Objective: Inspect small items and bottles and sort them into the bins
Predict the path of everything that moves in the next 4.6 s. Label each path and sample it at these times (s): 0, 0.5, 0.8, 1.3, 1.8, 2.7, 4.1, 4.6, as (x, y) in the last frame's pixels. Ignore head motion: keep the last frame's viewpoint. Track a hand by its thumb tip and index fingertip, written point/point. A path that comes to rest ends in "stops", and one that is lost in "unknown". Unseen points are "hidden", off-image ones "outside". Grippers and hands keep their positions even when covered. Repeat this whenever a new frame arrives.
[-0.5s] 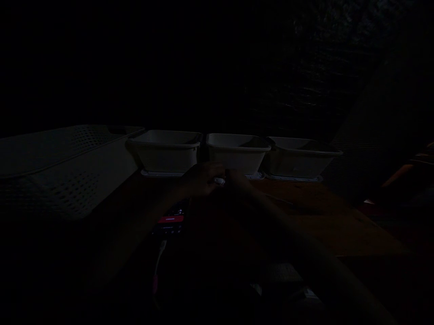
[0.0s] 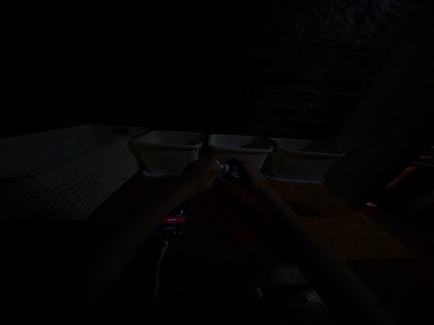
left hand: (221, 170)/(223, 162) (228, 182)/(224, 153) (226, 180)/(222, 151) (227, 179)/(221, 149) (216, 163)/(219, 154) (220, 162)/(214, 160) stops
right hand: (226, 177)/(225, 168) (224, 170)/(228, 166) (224, 171)/(228, 165) (227, 170)/(227, 161) (233, 161)/(222, 162) (226, 170)/(229, 151) (229, 168)/(228, 155) (228, 170)/(228, 157)

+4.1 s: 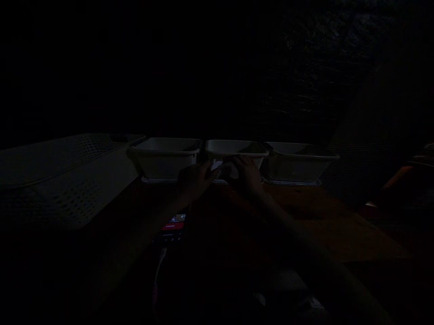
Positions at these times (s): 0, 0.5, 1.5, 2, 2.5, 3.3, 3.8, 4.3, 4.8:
white spray nozzle with thin dip tube: (217, 167) (216, 167) (215, 168) (215, 169) (215, 168) (215, 168) (214, 165) (207, 157) (209, 158)
left hand: (220, 170)/(212, 168) (218, 169)/(212, 167) (214, 168)/(211, 164) (214, 168)/(210, 164) (214, 168)/(211, 162) (214, 168)/(211, 163) (206, 159)/(205, 155) (212, 159)/(200, 136) (216, 163)/(207, 138)
right hand: (226, 173)/(225, 160) (225, 175)/(225, 162) (223, 178)/(225, 164) (222, 179)/(225, 163) (221, 179)/(226, 162) (222, 178)/(224, 162) (223, 176)/(228, 150) (233, 162)/(229, 160) (235, 161)/(230, 160)

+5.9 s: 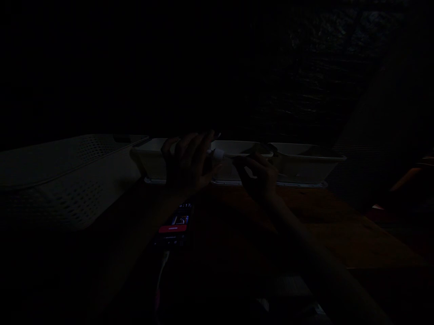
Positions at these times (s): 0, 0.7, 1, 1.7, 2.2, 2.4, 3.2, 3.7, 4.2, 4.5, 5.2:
white spray nozzle with thin dip tube: (214, 155) (214, 162) (214, 163) (211, 167) (204, 167) (205, 166) (215, 183) (217, 184) (217, 184) (218, 181) (221, 180)
left hand: (221, 164)/(212, 133) (212, 165)/(220, 146) (212, 166)/(218, 146) (209, 169)/(216, 150) (204, 165)/(209, 146) (205, 167)/(211, 148) (212, 186)/(226, 172) (213, 186)/(226, 171) (214, 187)/(225, 171) (218, 186)/(226, 168) (218, 184)/(228, 168)
right hand: (238, 163)/(233, 162) (232, 170)/(228, 168) (233, 169)/(228, 168) (228, 175)/(226, 172) (256, 165)/(260, 168) (267, 151)/(263, 153) (237, 186)/(232, 185) (235, 189)/(229, 187) (239, 182)/(234, 181) (240, 179)/(239, 180) (240, 182)/(239, 182)

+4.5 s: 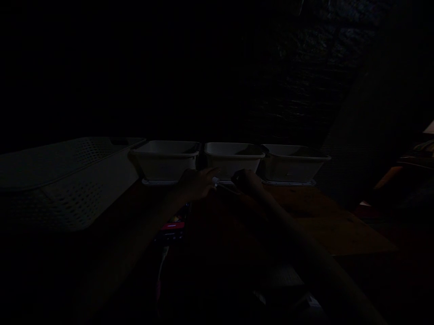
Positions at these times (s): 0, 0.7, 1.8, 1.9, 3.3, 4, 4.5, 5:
left hand: (214, 186)/(221, 169) (214, 184)/(223, 169) (219, 180)/(217, 178) (219, 178)/(216, 177) (222, 181)/(218, 181) (216, 190)/(216, 179) (215, 188)/(216, 177) (212, 189)/(214, 178)
right hand: (235, 179)/(234, 180) (235, 182)/(235, 182) (263, 146)/(254, 147) (246, 154)/(240, 155) (225, 170)/(223, 176) (240, 178)/(244, 191) (226, 186)/(225, 185) unknown

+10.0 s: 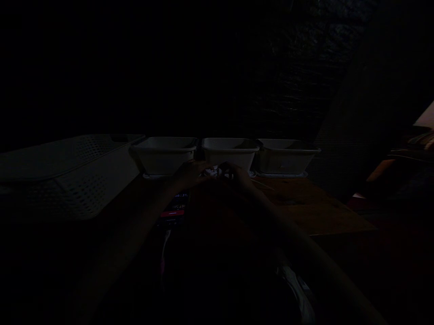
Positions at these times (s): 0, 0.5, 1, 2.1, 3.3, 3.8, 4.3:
left hand: (213, 177)/(215, 168) (212, 172)/(213, 168) (215, 178)/(217, 168) (215, 176)/(213, 173) (214, 175)/(213, 166) (213, 173)/(215, 161) (204, 174)/(212, 169)
right hand: (221, 178)/(220, 170) (221, 178)/(219, 169) (221, 180)/(221, 169) (220, 179)/(220, 169) (221, 178)/(221, 168) (220, 174)/(220, 168) (215, 185)/(215, 169)

